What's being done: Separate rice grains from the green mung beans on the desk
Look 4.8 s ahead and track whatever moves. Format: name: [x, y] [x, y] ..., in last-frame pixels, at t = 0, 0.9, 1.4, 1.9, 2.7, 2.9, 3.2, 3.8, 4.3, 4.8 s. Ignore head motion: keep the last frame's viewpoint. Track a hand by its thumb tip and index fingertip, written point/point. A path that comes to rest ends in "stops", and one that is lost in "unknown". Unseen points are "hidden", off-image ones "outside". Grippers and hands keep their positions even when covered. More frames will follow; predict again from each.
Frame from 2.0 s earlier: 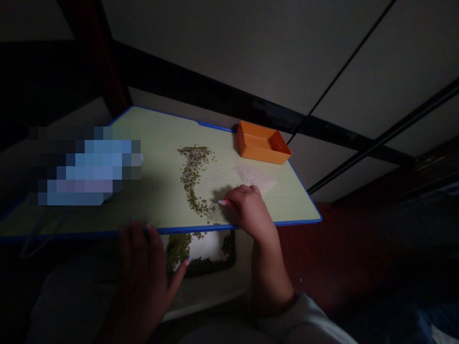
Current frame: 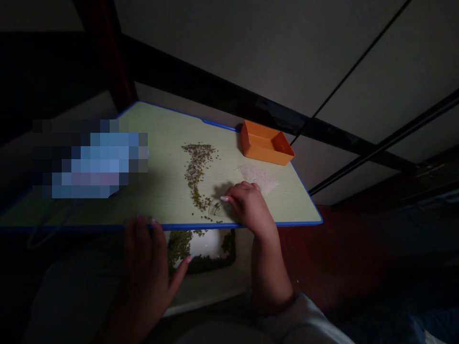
clear plastic scraper: [218, 204] [214, 204] [214, 207] [213, 210] [212, 207] [213, 208] [210, 211] [211, 210] [214, 204] [208, 208]
right hand: [224, 197]/[225, 204] [221, 196]/[222, 203] [219, 198]/[220, 204] [217, 200]/[221, 207] [219, 199]/[221, 205] [219, 200]/[221, 207] [216, 202]/[219, 210] [217, 200]/[220, 208] [219, 197]/[220, 205] [213, 199]/[215, 206]

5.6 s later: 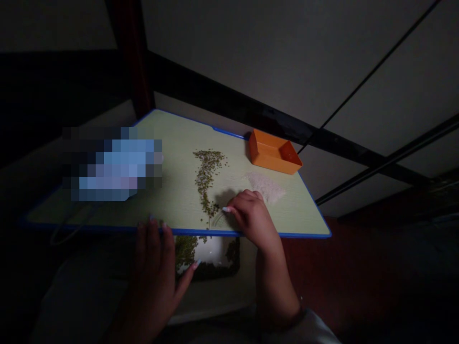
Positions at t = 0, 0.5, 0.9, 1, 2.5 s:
clear plastic scraper: [219, 216] [218, 214] [218, 213] [220, 214] [233, 191]
right hand: [223, 207]/[226, 215] [224, 207]/[226, 213] [226, 205]/[228, 213] [226, 206]/[227, 214] [241, 188]/[238, 200]

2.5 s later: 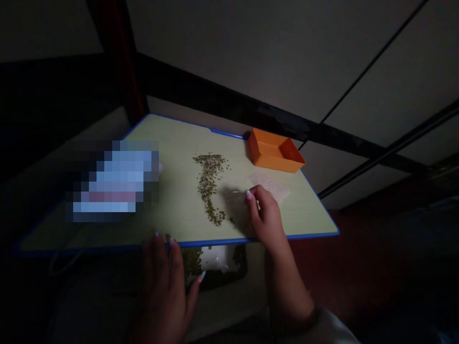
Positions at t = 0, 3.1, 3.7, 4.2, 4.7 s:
clear plastic scraper: [239, 198] hidden hidden hidden [289, 250]
white plastic tub: [212, 279] hidden hidden hidden [230, 281]

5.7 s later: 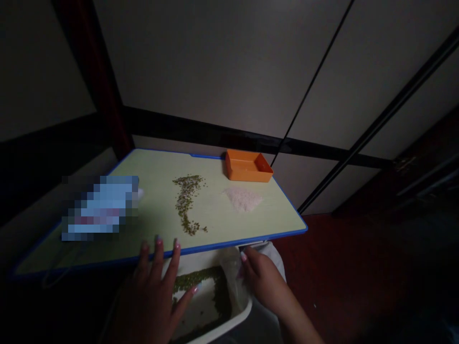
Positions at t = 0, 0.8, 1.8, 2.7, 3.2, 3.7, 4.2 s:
clear plastic scraper: [234, 261] [218, 222] [214, 223] [215, 227] [214, 227] [213, 233] [219, 226]
left hand: [186, 280]/[178, 247] [188, 292]/[175, 249] unknown
right hand: [239, 252]/[241, 268] [223, 214]/[224, 221] [219, 216]/[226, 221] [217, 218]/[224, 225] [218, 220]/[224, 226] [218, 225]/[225, 232] [227, 220]/[231, 227]

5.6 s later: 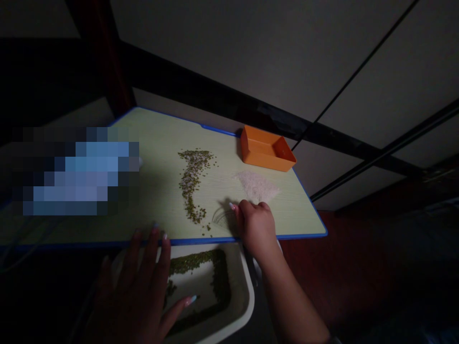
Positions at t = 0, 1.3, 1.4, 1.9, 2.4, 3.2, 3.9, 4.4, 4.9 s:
clear plastic scraper: [223, 213] [217, 221] [217, 220] [214, 215] [213, 223] [225, 214] [220, 211] [213, 216] [208, 220]
right hand: [232, 208]/[237, 216] [224, 213]/[230, 220] [225, 213]/[230, 220] [222, 207]/[228, 214] [220, 215]/[226, 223] [237, 207]/[238, 216] [231, 206]/[234, 215] [220, 207]/[226, 215] [215, 212]/[222, 219]

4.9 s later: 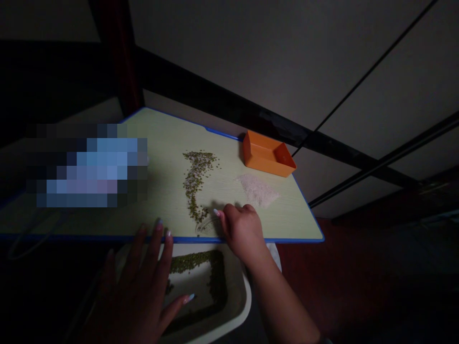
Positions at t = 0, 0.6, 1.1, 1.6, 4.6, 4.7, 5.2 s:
clear plastic scraper: [209, 220] [219, 216] [216, 215] [238, 202] [179, 191] [179, 193] [181, 189]
pile of mung beans mixed with rice: [194, 181] [194, 181] [194, 181] [194, 181] [190, 204] [190, 207] [188, 209]
right hand: [217, 213]/[223, 220] [228, 210]/[232, 219] [225, 211]/[230, 219] [249, 200]/[249, 209] [179, 183]/[190, 184] [178, 186]/[190, 187] [187, 184]/[194, 186]

